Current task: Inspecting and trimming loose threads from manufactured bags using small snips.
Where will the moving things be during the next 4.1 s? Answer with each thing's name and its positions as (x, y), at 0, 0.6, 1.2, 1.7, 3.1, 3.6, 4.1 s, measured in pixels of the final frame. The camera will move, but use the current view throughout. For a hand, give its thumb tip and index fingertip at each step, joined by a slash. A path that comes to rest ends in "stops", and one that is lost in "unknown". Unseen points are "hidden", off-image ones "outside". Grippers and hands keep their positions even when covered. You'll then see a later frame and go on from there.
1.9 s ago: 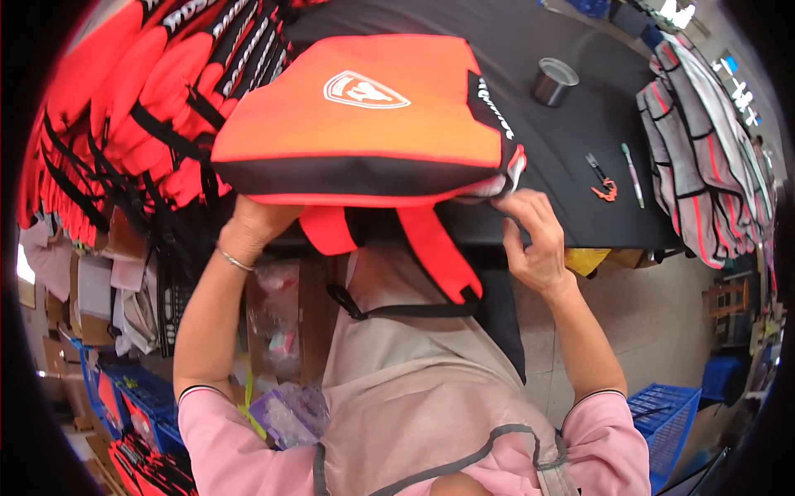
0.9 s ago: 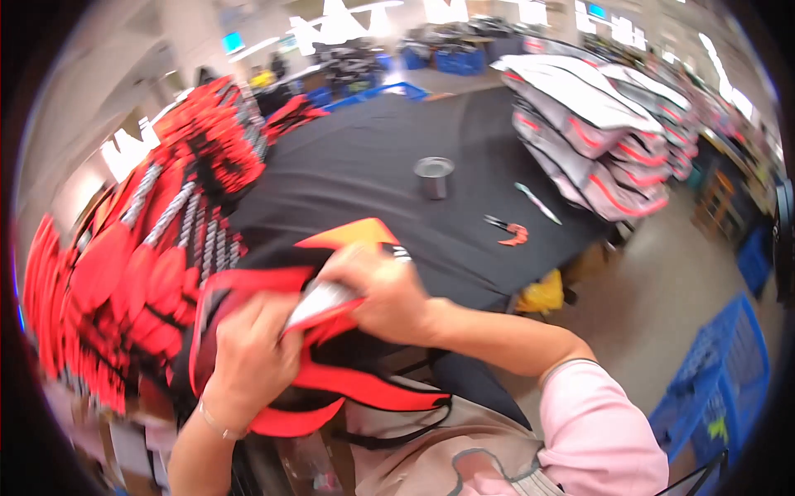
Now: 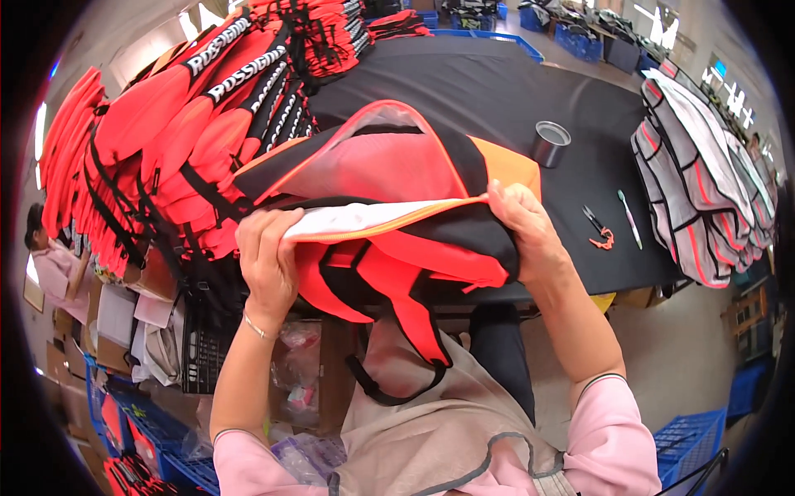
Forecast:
neon orange and black backpack: (391, 211) (418, 195) (434, 189) (438, 221) (412, 196) (434, 223) (437, 274)
left hand: (296, 229)/(292, 215) (401, 209)/(398, 192) (371, 196)/(378, 186) (413, 271)/(428, 249) (217, 231)/(203, 225) (259, 78)/(261, 72) (366, 231)/(365, 201)
right hand: (494, 178)/(503, 231) (426, 227)/(445, 205) (494, 220)/(541, 213) (500, 213)/(535, 213) (576, 131)/(576, 156) (527, 20)/(527, 25) (478, 226)/(479, 188)

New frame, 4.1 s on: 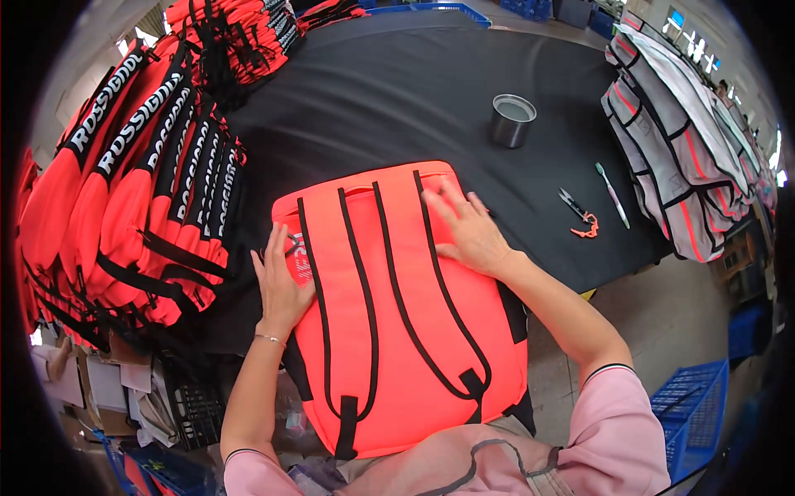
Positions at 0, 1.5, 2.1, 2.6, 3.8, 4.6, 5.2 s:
neon orange and black backpack: (397, 304) (409, 304) (396, 326) (394, 327) (392, 320) (389, 314) (388, 322)
small thread snips with orange cord: (574, 206) (568, 203) hidden hidden (411, 198) (399, 170) (399, 184)
left hand: (309, 268)/(298, 236) (422, 206)/(397, 174) (442, 254)/(417, 226) (415, 218)/(410, 218) (406, 220)/(400, 220) (448, 287)/(444, 282) (393, 260)/(391, 249)
right hand: (436, 237)/(430, 193) (568, 209)/(575, 199) (446, 213)/(458, 199) (461, 209)/(465, 208) (425, 203)/(425, 191) (397, 175)/(410, 164) (401, 187)/(408, 185)

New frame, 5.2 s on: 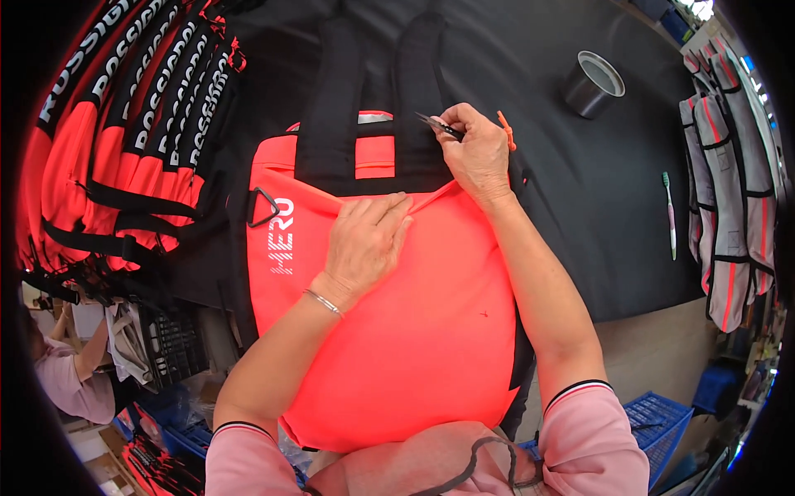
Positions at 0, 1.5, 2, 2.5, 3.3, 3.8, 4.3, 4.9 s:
small thread snips with orange cord: (441, 126) (434, 130) (432, 159) (425, 164) (426, 164) (423, 162) (411, 164) (429, 128)
left hand: (407, 220)/(408, 204) (391, 174)/(382, 175) (409, 223)/(406, 203) (412, 223)/(411, 203) (413, 222)/(412, 202) (414, 222)/(413, 203) (415, 223)/(413, 201) (396, 176)/(395, 167)
right hand: (438, 126)/(447, 125) (434, 127)/(443, 129) (434, 167)/(444, 149) (432, 169)/(434, 154) (429, 169)/(435, 152) (428, 167)/(436, 151) (409, 170)/(416, 161) (430, 130)/(444, 136)

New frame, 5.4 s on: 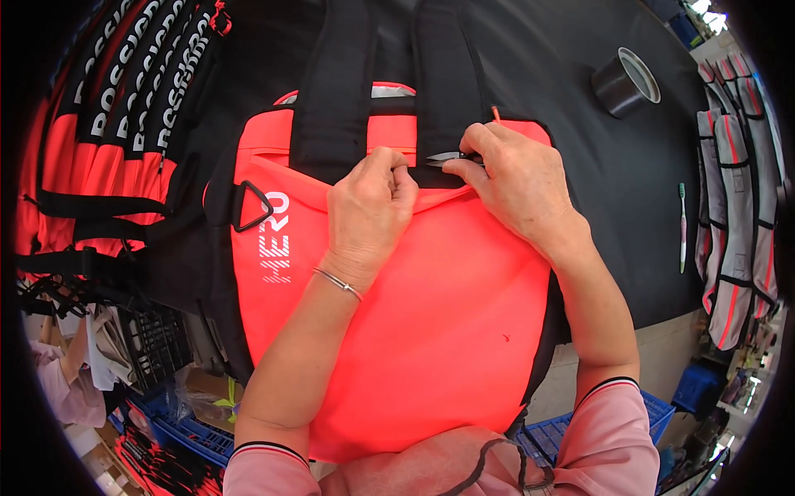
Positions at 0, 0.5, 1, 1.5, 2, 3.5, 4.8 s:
neon orange and black backpack: (395, 291) (396, 293) (396, 292) (388, 292) (392, 284) (386, 284) (379, 278)
small thread snips with orange cord: (455, 157) (461, 145) (443, 161) (389, 135) (401, 131) (385, 141) (324, 137)
left hand: (401, 170)/(396, 169) (410, 161)/(402, 159) (418, 179)/(408, 174) (410, 210)/(406, 205) (345, 140)/(349, 130) (285, 139)/(282, 129) (296, 157)/(302, 156)
right hand: (455, 164)/(478, 154) (465, 150)/(487, 142) (445, 162)/(468, 151) (386, 144)/(409, 126) (395, 136)/(422, 128) (383, 147)/(409, 138) (331, 142)/(345, 127)

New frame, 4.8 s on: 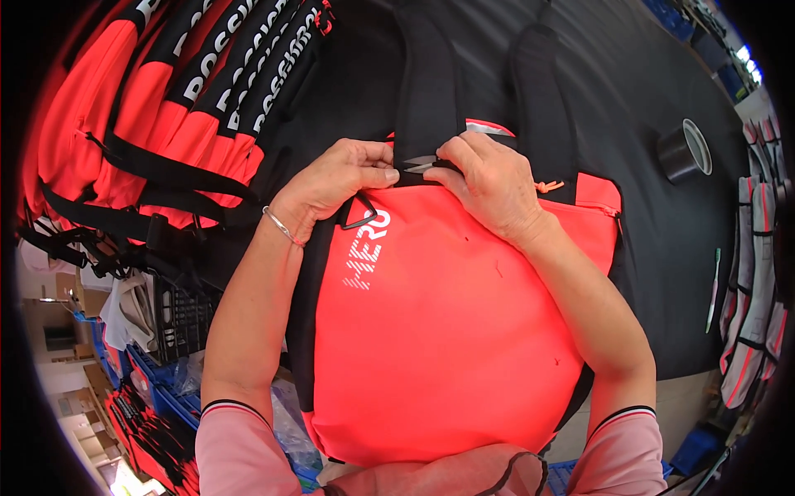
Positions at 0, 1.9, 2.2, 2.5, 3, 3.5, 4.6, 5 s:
small thread snips with orange cord: (431, 164) (475, 177) (436, 181) (416, 190) (458, 145) (444, 112) (417, 273) (494, 178)
left hand: (398, 176)/(403, 177) (400, 188)/(395, 182) (391, 187)/(385, 183) (392, 188)/(386, 184) (422, 276)/(415, 273) (453, 334)/(434, 325) (359, 218)/(377, 195) (356, 226)/(380, 208)
right hand: (436, 170)/(454, 160) (473, 189)/(487, 176) (438, 188)/(456, 170) (422, 193)/(437, 182) (442, 162)/(468, 154) (444, 116)/(455, 115) (440, 261)/(409, 221) (494, 173)/(485, 147)

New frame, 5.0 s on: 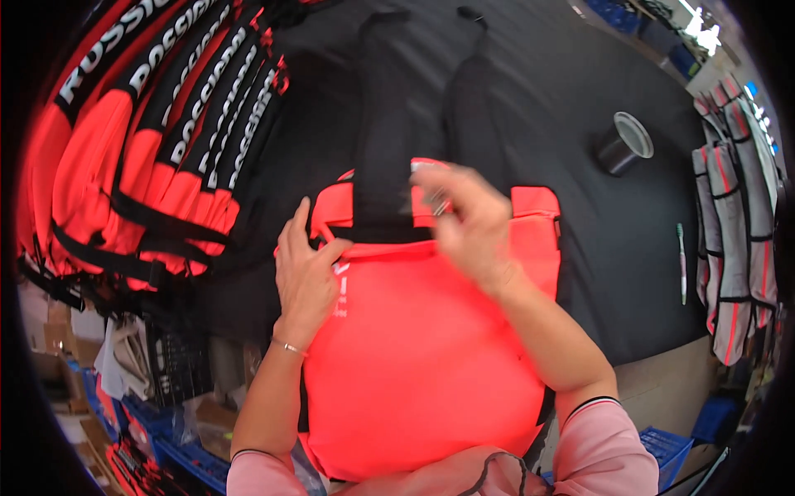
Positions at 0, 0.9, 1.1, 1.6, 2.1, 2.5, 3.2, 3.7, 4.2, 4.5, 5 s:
neon orange and black backpack: (422, 329) (436, 348) (438, 362) (445, 372) (454, 359) (459, 359) (458, 355) (463, 368) (434, 361) (445, 384) (433, 379)
small thread snips with orange cord: (437, 202) (519, 250) (522, 311) (535, 362) (576, 394) (553, 402) (547, 404) (531, 371) (525, 424) (518, 492) (507, 433)
left hand: (327, 260)/(346, 243) (360, 119)/(410, 139) (426, 121)/(431, 119) (481, 414)/(498, 389) (521, 400)/(533, 393) (517, 401)/(534, 392) (512, 403)/(528, 396) (493, 434)/(514, 438) (466, 440)/(495, 430) (470, 442)/(494, 429) (457, 488)/(451, 457)
right hand: (438, 198)/(425, 177) (499, 239)/(503, 254) (501, 308)/(505, 290) (507, 365)/(506, 383) (578, 401)/(576, 384) (555, 408)/(559, 401) (551, 407)/(552, 404) (524, 380)/(522, 369) (503, 457)/(506, 426) outside/(491, 490) (490, 438)/(508, 424)

